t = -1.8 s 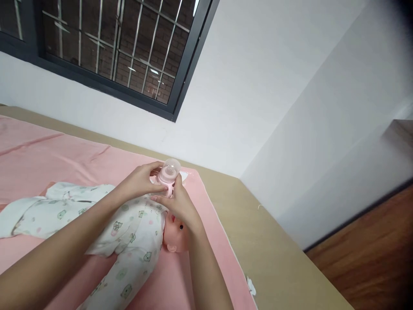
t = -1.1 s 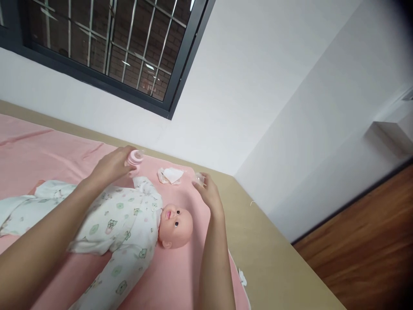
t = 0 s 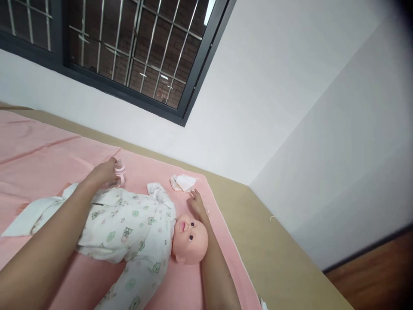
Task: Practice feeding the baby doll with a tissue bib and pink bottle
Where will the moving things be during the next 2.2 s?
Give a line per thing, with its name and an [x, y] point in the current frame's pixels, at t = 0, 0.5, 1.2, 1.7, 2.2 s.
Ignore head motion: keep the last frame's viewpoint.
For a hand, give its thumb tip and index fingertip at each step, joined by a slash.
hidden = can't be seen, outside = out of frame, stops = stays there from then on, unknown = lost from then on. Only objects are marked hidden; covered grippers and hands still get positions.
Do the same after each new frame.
clear bottle cap: [192, 195] [191, 197] [205, 213] hidden hidden
left hand: [117, 176]/[115, 164] [118, 177]/[116, 164] [117, 176]/[107, 147] [131, 161]/[121, 141] [123, 160]/[115, 144]
right hand: [189, 200]/[188, 190] [189, 202]/[191, 189] [190, 214]/[192, 202] [198, 216]/[198, 208] [196, 215]/[196, 210]

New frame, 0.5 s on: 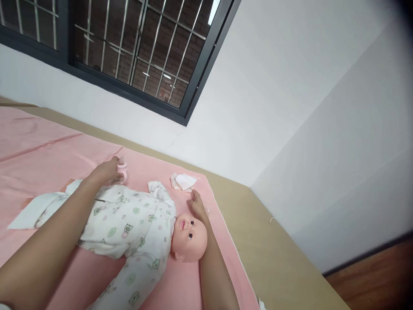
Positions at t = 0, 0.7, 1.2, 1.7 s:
clear bottle cap: [192, 196] [206, 212] hidden hidden
left hand: [120, 174]/[118, 162] [119, 173]/[110, 145] [133, 159]/[124, 139] [126, 158]/[118, 142]
right hand: [189, 201]/[192, 189] [190, 213]/[193, 201] [198, 215]/[198, 207] [196, 214]/[196, 209]

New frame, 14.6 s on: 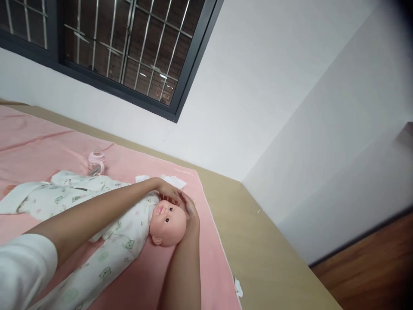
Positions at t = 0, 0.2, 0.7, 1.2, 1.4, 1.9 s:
white tissue: [175, 182] [175, 182] [175, 182] [175, 182] [175, 182] [180, 188]
left hand: [180, 203]/[177, 205] [168, 183]/[169, 186] [171, 181]/[168, 182] [171, 186]/[171, 186] [167, 185]/[168, 187] [176, 178]/[178, 169]
right hand: [181, 191]/[175, 189] [179, 192]/[175, 191] [179, 192]/[175, 192] [180, 191]/[176, 192] [187, 186]/[181, 189] [181, 184]/[180, 177]

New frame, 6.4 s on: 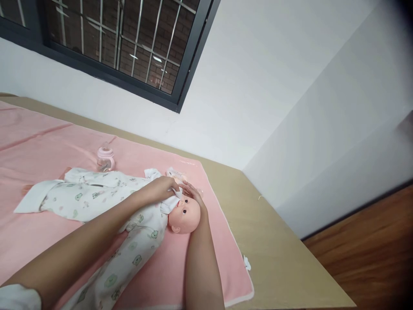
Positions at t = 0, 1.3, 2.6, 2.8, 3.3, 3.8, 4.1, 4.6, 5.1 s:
white tissue: [171, 202] [167, 206] [170, 206] [170, 213] [170, 213] [170, 208] [168, 205] [168, 193] [173, 180]
left hand: [171, 192]/[179, 194] [169, 200]/[171, 201] [174, 193]/[180, 192] [174, 199]/[180, 198] [178, 199]/[177, 200] [177, 195]/[177, 195] [175, 192]/[176, 192] [172, 184]/[175, 182] [173, 193]/[176, 172]
right hand: [187, 185]/[184, 181] [187, 186]/[184, 181] [186, 186]/[183, 182] [186, 186]/[184, 182] [186, 186]/[184, 182] [186, 185]/[184, 183] [186, 186]/[184, 183] [194, 180]/[190, 176] [179, 173]/[175, 173]

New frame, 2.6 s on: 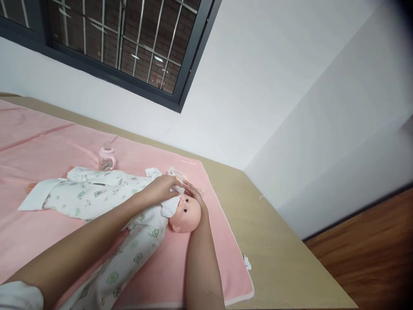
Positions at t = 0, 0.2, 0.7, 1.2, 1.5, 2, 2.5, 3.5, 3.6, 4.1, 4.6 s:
white tissue: [170, 205] [171, 212] [171, 212] [171, 207] [169, 204] [169, 192] [174, 180] [178, 170] [179, 170] [180, 175] [180, 175]
left hand: [175, 192]/[181, 191] [175, 198]/[180, 197] [178, 198]/[177, 199] [178, 194]/[178, 195] [176, 191]/[176, 191] [173, 184]/[176, 181] [174, 192]/[177, 171] [109, 135]/[106, 134] [109, 135]/[105, 134] [108, 135]/[105, 135] [107, 140]/[101, 138]
right hand: [187, 185]/[184, 182] [187, 185]/[184, 182] [187, 186]/[184, 182] [187, 185]/[184, 182] [187, 185]/[185, 182] [194, 179]/[191, 176] [180, 172]/[176, 172] [184, 174]/[184, 169] [185, 175]/[184, 171] [189, 176]/[186, 173] [196, 177]/[193, 173]

